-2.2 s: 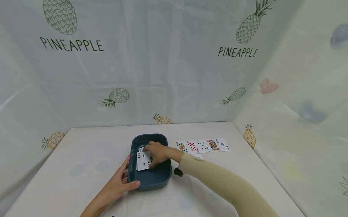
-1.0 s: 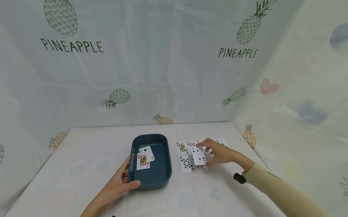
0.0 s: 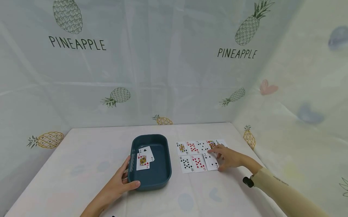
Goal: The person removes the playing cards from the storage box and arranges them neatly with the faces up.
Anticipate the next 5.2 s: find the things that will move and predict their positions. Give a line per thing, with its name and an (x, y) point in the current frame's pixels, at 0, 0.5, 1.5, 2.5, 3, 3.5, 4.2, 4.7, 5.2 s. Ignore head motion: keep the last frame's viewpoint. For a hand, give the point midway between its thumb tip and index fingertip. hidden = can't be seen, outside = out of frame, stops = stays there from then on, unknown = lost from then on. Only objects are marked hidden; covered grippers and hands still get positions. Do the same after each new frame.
two of spades playing card: (211, 161) (209, 167) (206, 165) (203, 162) stops
left hand: (134, 170) (129, 173) (127, 168) stops
right hand: (215, 164) (215, 171) (211, 170) (167, 146) (143, 154) (138, 161) (138, 163) (137, 162) (147, 158)

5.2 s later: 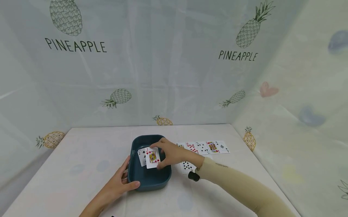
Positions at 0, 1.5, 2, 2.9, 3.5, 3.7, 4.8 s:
jack of hearts playing card: (153, 157) (218, 156) (221, 161) stops
right hand: (153, 160) (221, 159) (224, 164) (223, 165) (207, 154) (191, 149) (142, 158)

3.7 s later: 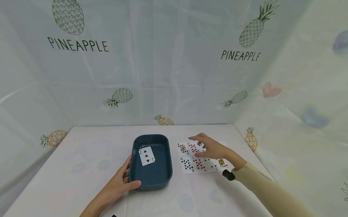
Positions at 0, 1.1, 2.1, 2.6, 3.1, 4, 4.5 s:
three of clubs playing card: (147, 156) (145, 156) (145, 158) (145, 158) (152, 154) (215, 155) (234, 161)
right hand: (193, 149) (144, 158) (144, 161) (144, 161) (150, 156) (216, 157) (236, 163)

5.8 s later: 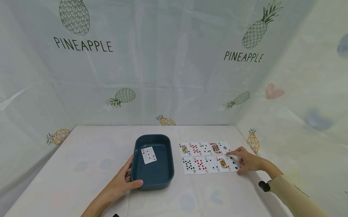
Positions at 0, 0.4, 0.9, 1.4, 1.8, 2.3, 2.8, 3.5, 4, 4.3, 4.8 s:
three of diamonds playing card: (148, 155) (148, 155) (148, 155) (148, 155) (148, 155) (148, 155) (148, 156) (148, 157) (157, 149) (177, 144) (213, 147)
right hand: (234, 166) (226, 157) (191, 144) (155, 148) (147, 152) (147, 157) (147, 157) (147, 159) (156, 151) (177, 147) (214, 149)

